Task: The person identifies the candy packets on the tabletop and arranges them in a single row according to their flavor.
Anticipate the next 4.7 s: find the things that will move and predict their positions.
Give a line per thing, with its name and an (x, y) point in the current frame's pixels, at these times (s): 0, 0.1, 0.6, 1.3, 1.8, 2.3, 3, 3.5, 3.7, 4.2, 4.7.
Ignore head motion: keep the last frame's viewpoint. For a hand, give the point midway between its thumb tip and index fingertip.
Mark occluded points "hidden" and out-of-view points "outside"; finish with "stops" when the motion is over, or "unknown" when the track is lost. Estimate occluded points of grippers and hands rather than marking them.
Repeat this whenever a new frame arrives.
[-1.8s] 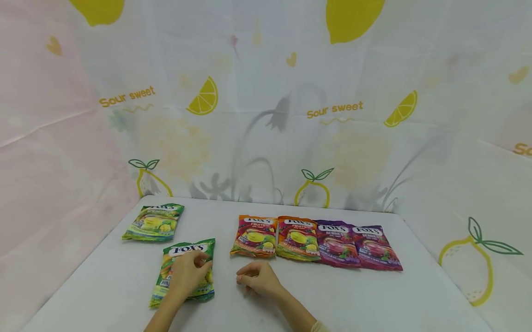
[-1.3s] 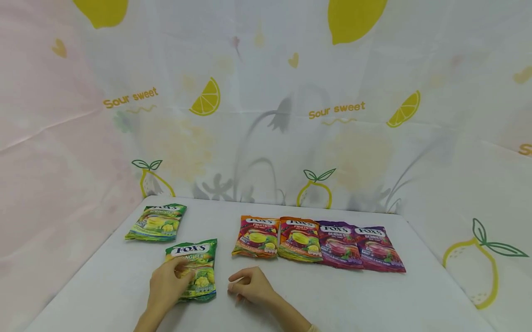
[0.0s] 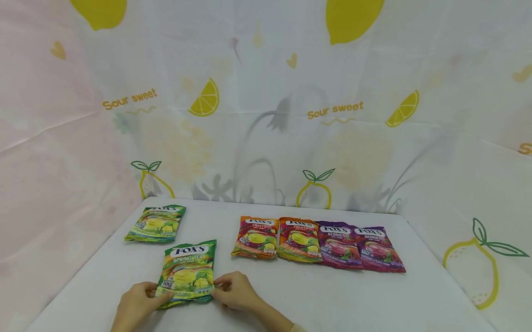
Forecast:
green Fox's candy packet: (186, 274) (186, 274) (186, 274) (190, 270) (195, 258) (205, 244) (214, 230) (217, 227) stops
left hand: (158, 294) (158, 296) (158, 300) (163, 293) (168, 280) (179, 264) (188, 244) (192, 238) stops
right hand: (206, 292) (206, 291) (204, 286) (206, 285) (210, 272) (218, 259) (225, 243) (227, 238) (227, 238) (228, 238) (229, 244)

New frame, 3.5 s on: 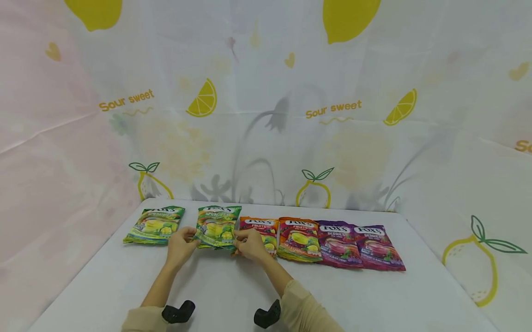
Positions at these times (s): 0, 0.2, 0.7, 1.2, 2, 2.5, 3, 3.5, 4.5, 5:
left hand: (192, 239) (193, 240) (194, 240) (192, 241) (190, 246) (187, 247) (166, 242) (124, 241) (130, 239) (129, 239)
right hand: (227, 238) (227, 239) (227, 239) (228, 245) (227, 249) (224, 244) (199, 248) (176, 245) (167, 238) (169, 236)

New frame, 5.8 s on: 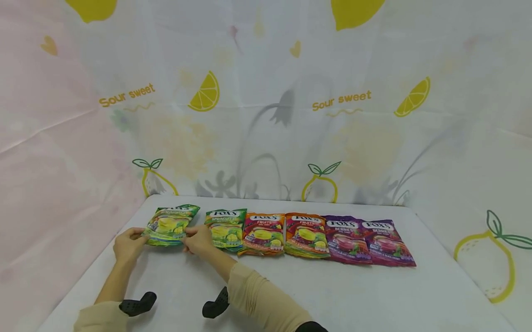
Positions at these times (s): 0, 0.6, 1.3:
green Fox's candy packet: (170, 226) (181, 230) hidden
left hand: (139, 236) (151, 240) unknown
right hand: (176, 236) (188, 240) unknown

